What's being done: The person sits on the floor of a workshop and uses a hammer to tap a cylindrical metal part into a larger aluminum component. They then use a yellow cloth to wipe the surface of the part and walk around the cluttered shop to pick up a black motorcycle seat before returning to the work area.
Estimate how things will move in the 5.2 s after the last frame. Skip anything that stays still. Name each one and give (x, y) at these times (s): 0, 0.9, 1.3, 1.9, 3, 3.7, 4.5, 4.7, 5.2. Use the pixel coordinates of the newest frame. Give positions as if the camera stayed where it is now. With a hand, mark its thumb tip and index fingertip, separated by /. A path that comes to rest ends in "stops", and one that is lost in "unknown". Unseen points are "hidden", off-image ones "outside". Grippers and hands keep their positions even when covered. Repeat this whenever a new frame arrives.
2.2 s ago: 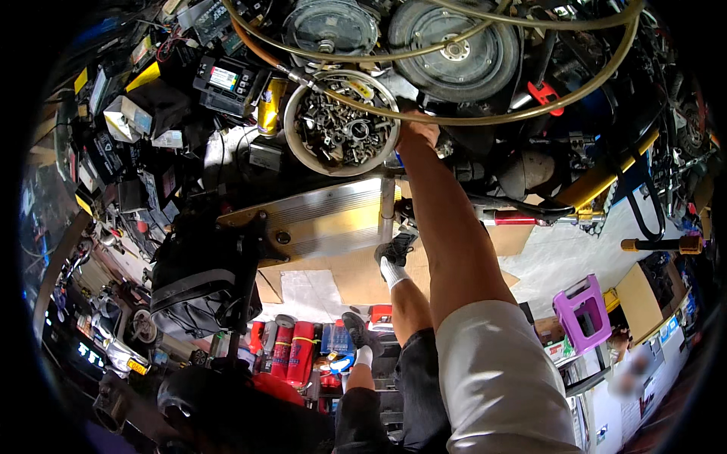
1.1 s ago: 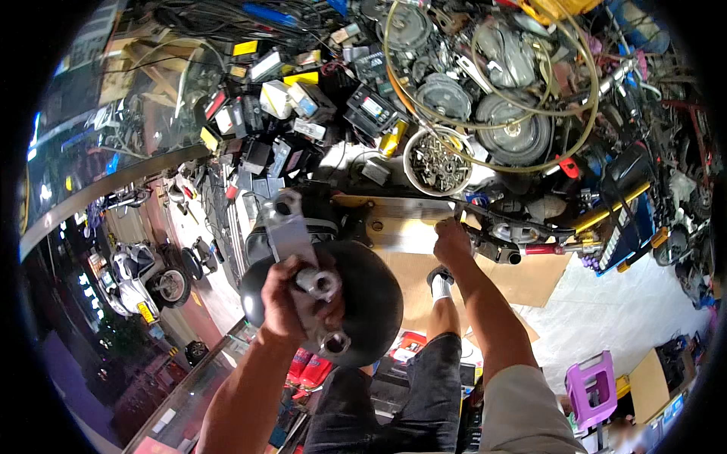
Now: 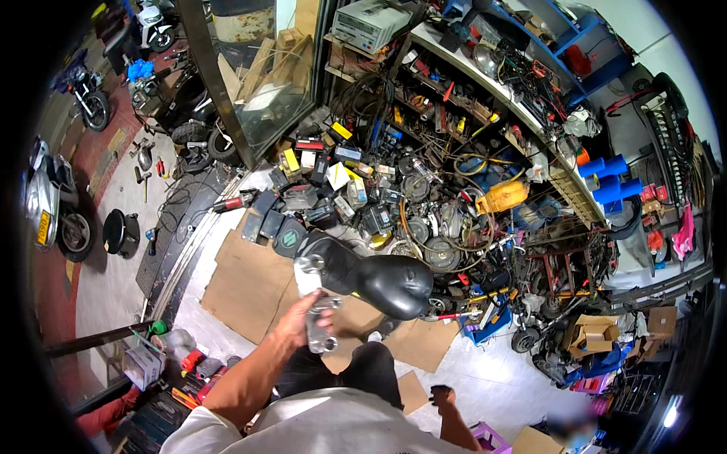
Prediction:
aluminum fork clamp with stem: (316, 304) (208, 360) (210, 334) (204, 337) (198, 346) (199, 350) (200, 352) (206, 353) (223, 341)
left hand: (314, 289)/(325, 301) (187, 340)/(197, 350) (190, 306)/(196, 328) (187, 313)/(195, 331) (179, 332)/(189, 342) (185, 307)/(193, 318) (213, 352)/(210, 355) (210, 350)/(209, 359) (215, 325)/(222, 335)
right hand: (433, 387)/(430, 388) (413, 316)/(414, 319) (412, 304)/(412, 306) (417, 312)/(414, 317) (417, 304)/(414, 310) (407, 308)/(407, 309) (400, 411)/(398, 413) (414, 393)/(409, 392) (444, 376)/(441, 374)

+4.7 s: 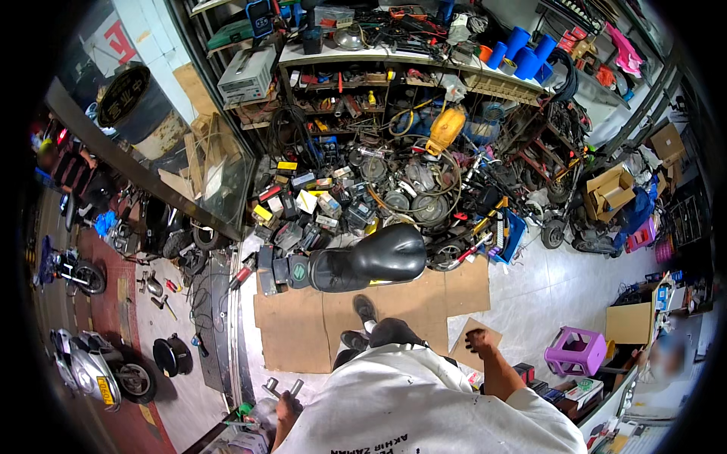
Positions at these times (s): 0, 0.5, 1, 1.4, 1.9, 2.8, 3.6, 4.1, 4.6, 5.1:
aluminum fork clamp with stem: (284, 395) (286, 374) (336, 318) (355, 321) (354, 306) (346, 385) (256, 367) (166, 364) (108, 343) (104, 326)
left hand: (286, 391)/(289, 399) (274, 365)/(283, 369) (330, 304)/(344, 307) (351, 305)/(365, 307) (343, 294)/(361, 291) (333, 377)/(345, 376) (232, 360)/(241, 364) (141, 367)/(151, 357) (100, 354)/(101, 348) (94, 325)/(97, 322)
right hand: (468, 333)/(465, 335) (479, 304)/(476, 304) (509, 286)/(504, 284) (522, 257)/(519, 259) (510, 262)/(508, 263) (505, 265)/(504, 267) (237, 356)/(227, 341) (135, 348)/(141, 345) (92, 326)/(98, 332) (90, 311)/(96, 314)

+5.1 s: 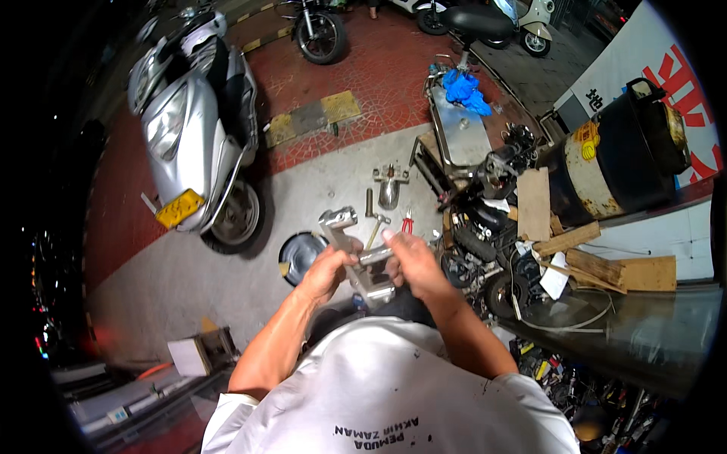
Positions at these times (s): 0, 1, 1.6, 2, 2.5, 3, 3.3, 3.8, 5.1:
aluminum fork clamp with stem: (358, 257) (348, 201) (350, 215) (348, 203) stops
dark cylindrical metal socket tube: (369, 202) (369, 202) (369, 205) (363, 176) (350, 182) (339, 192) (351, 175) (346, 186) (345, 202)
left hand: (356, 258)/(362, 247) (346, 193)/(337, 193) (374, 195)/(368, 199) (366, 171)/(369, 176) (359, 174)/(365, 181) (355, 180)/(356, 189) (359, 157)/(362, 161) (351, 192)/(354, 184) (347, 209)/(352, 204)
right hand: (386, 232)/(387, 251) (352, 197)/(359, 203) (357, 220)/(360, 223) (357, 183)/(372, 173) (343, 185)/(355, 177) (332, 194)/(344, 186) (354, 211)/(366, 210) (368, 236)/(372, 237) (372, 235)/(380, 238)

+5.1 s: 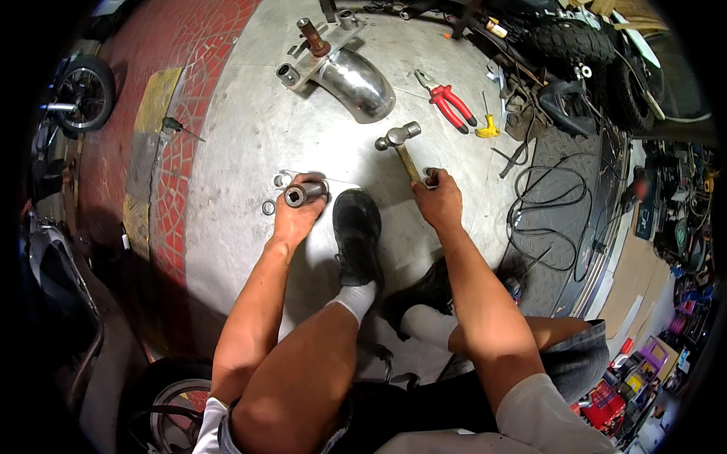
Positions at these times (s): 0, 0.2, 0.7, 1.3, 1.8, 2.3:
dark cylindrical metal socket tube: (304, 194) (309, 196) (323, 195) (326, 188) stops
ball-peen hammer with wooden handle: (407, 159) (407, 158) (393, 160) (310, 208) (324, 204) (294, 180)
left hand: (323, 199)/(319, 180) (326, 199)/(320, 181) (332, 196)/(319, 178) (337, 193)/(323, 175) (337, 195)/(322, 173) (333, 201)/(317, 181)
right hand: (415, 184)/(430, 175) (411, 179)/(426, 170) (403, 193)/(416, 192) (338, 222)/(358, 216) (337, 212)/(365, 207) (322, 227)/(338, 217)

